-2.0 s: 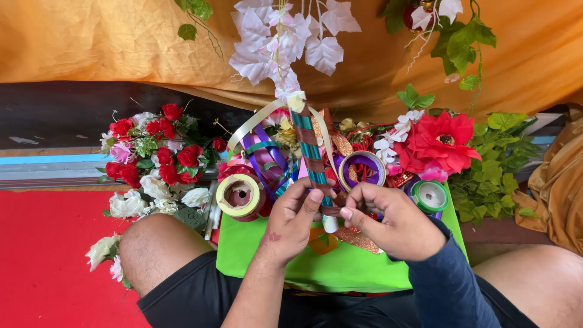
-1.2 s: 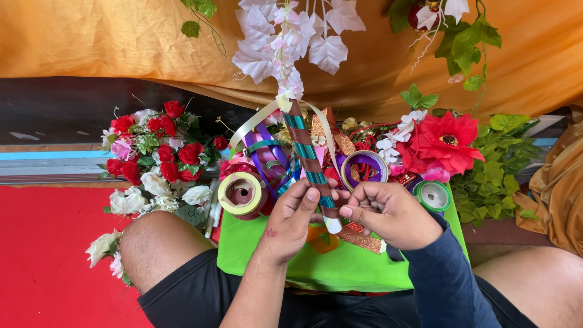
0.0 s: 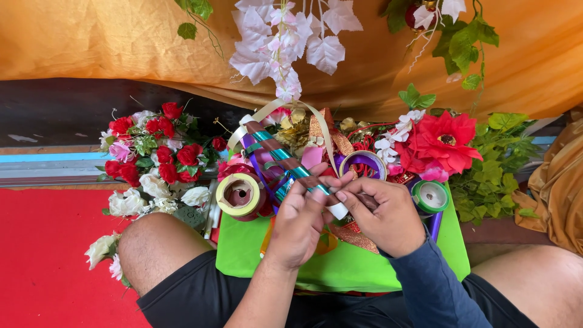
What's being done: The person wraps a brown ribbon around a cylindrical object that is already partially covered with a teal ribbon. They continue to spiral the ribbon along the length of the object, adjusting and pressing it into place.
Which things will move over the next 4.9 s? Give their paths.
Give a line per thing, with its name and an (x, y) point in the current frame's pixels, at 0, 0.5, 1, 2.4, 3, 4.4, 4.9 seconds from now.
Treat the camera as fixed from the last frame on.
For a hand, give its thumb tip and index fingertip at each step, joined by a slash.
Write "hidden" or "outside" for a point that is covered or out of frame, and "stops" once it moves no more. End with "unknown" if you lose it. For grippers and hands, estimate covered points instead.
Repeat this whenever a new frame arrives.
teal and brown striped tube: (292, 167) (289, 165) (279, 185) (284, 179) (286, 185) (266, 194) (249, 196)
brown ribbon: (330, 199) (337, 202) (343, 203) (356, 205) (355, 203) (334, 202) (319, 189)
left hand: (321, 190)/(326, 166) (330, 204)/(321, 170) (331, 206)/(321, 161) (340, 213)/(330, 169) (343, 215)/(335, 172) (324, 209)/(311, 186) (313, 192)/(294, 175)
right hand: (343, 196)/(340, 203) (347, 193)/(345, 201) (350, 196)/(360, 201) (371, 194)/(378, 161) (366, 187)/(369, 163) (337, 204)/(339, 205) (320, 209)/(330, 218)

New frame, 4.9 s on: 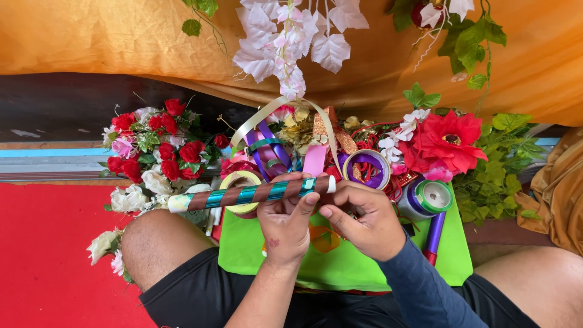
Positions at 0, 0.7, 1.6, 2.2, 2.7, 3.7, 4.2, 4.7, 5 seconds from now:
teal and brown striped tube: (252, 194) (268, 184) (265, 193) (259, 195) (279, 193) (285, 207) (276, 173) (276, 181) (276, 179)
brown ribbon: (323, 189) (330, 195) (332, 197) (330, 196) (346, 188) (357, 209) (348, 194) stops
left hand: (317, 191)/(298, 173) (318, 186)/(308, 172) (312, 183)/(300, 171) (319, 185)/(301, 172) (339, 192)/(326, 180) (350, 222)/(341, 198) (336, 194)/(327, 184) (342, 202)/(334, 183) (340, 199)/(333, 180)
right hand: (324, 208)/(334, 217) (348, 191)/(343, 202) (343, 205)/(332, 211) (349, 219)/(328, 216) (354, 193)/(353, 196) (358, 193)/(356, 192) (342, 187)/(346, 191) (353, 187)/(357, 192) (351, 191)/(357, 196)

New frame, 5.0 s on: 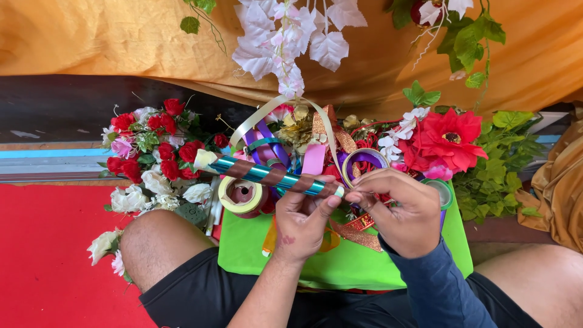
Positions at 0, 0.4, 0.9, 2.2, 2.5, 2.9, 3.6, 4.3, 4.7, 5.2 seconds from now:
teal and brown striped tube: (274, 178) (273, 189) (280, 164) (271, 183) (272, 184) (271, 191) (273, 193) (274, 188) (270, 198) (268, 201)
left hand: (339, 198)/(332, 179) (346, 210)/(326, 170) (330, 192)/(317, 161) (336, 201)/(332, 177) (335, 197)/(330, 173) (337, 196)/(324, 179) (334, 199)/(321, 183) (332, 200)/(315, 182) (343, 210)/(328, 193) (337, 202)/(320, 189)
right hand: (349, 190)/(356, 195) (347, 189)/(352, 191) (344, 189)/(357, 189) (352, 191)/(355, 185) (350, 192)/(354, 181) (347, 192)/(353, 180) (343, 203)/(343, 183) (338, 200)/(348, 188) (350, 206)/(345, 192) (357, 194)/(355, 193)

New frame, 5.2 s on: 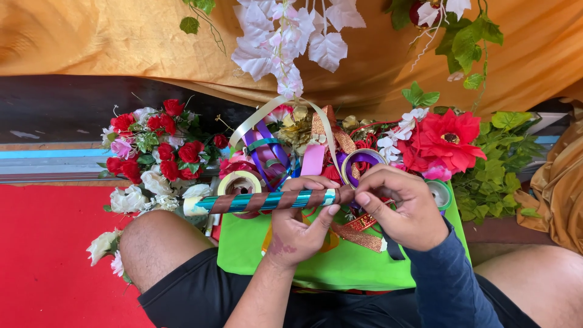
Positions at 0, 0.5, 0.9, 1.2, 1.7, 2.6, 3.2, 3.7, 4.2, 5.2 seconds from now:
teal and brown striped tube: (269, 200) (270, 229) (270, 194) (277, 188) (279, 182) (276, 190) (287, 165) (278, 170) (266, 177) (355, 199)
brown ribbon: (345, 194) (342, 180) (356, 179) (363, 180) (365, 176) (369, 177) (363, 175) (352, 179) (339, 177) (376, 179)
left hand: (337, 202)/(320, 189) (339, 201)/(319, 193) (332, 195)/(318, 185) (336, 196)/(328, 185) (332, 190)/(337, 188) (336, 192)/(333, 176) (350, 207)/(334, 169) (340, 196)/(324, 170) (331, 194)/(313, 171) (370, 197)/(358, 212)
right hand: (357, 194)/(355, 193) (342, 194)/(344, 193) (347, 190)/(352, 187) (345, 195)/(349, 193) (348, 184)/(351, 183) (352, 181)/(356, 185) (349, 173)/(354, 183) (378, 157)/(353, 181) (342, 193)/(338, 195) (375, 193)/(380, 198)

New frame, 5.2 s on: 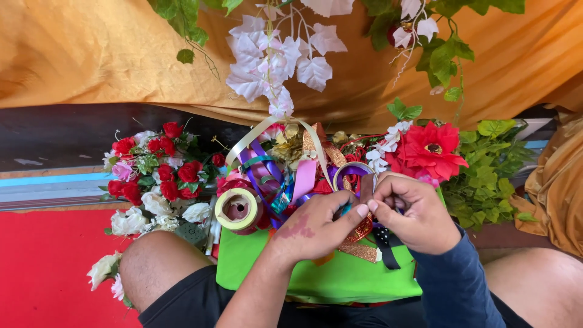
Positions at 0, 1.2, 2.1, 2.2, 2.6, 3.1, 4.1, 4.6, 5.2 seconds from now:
teal and brown striped tube: (347, 210) (359, 222) (345, 223) (344, 226) (332, 247) (332, 246) (326, 257) (330, 254) (308, 246)
brown ribbon: (366, 190) (352, 188) (336, 186) (336, 186) (345, 191) (344, 190) (348, 211) (345, 203) (309, 193)
left hand: (360, 208)/(351, 223) (364, 199)/(362, 230) (341, 187)/(350, 219) (345, 188)/(352, 220) (349, 188)/(355, 224) (347, 188)/(356, 218) (348, 198)/(358, 214) (339, 189)/(351, 213) (310, 179)/(326, 187)
right hand: (366, 203)/(371, 208) (365, 204)/(364, 205) (362, 205)/(355, 204) (359, 204)/(355, 205) (360, 206)/(357, 210) (360, 208)/(355, 210) (359, 206)/(356, 208) (352, 206)/(352, 201) (357, 195)/(356, 185)

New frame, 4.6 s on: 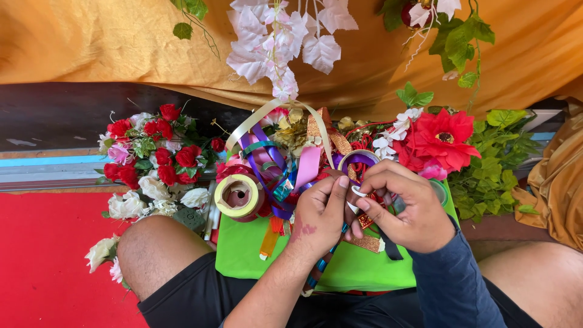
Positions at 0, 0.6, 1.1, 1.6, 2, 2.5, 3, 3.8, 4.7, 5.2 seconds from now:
teal and brown striped tube: (333, 246) (311, 237) (326, 250) (309, 229) (299, 224) (309, 228) (309, 226) (318, 218) (318, 220) (332, 206)
brown ribbon: (350, 194) (312, 183) (346, 199) (317, 185) (307, 182) (321, 189) (319, 187) (320, 175) stops
thin yellow masking tape roll: (360, 170) (360, 170) (360, 170) (360, 170) (360, 171) (364, 150) (340, 168) (328, 166) (329, 173) (323, 160)
left hand: (344, 179)/(355, 204) (314, 168)/(330, 178) (345, 183)/(359, 192) (310, 163)/(332, 175) (297, 159)/(319, 172) (315, 166)/(338, 178) (315, 171)/(340, 179) (322, 170)/(342, 172) (320, 168)/(341, 173) (327, 174)/(344, 168)
right hand: (358, 198)/(358, 192) (364, 186)/(363, 176) (355, 200)/(353, 188) (362, 194)/(358, 187) (372, 189)/(371, 182) (373, 177)/(370, 173) (352, 191)/(352, 187) (348, 182)/(345, 179) (349, 181)/(347, 175) (353, 172)/(345, 176)

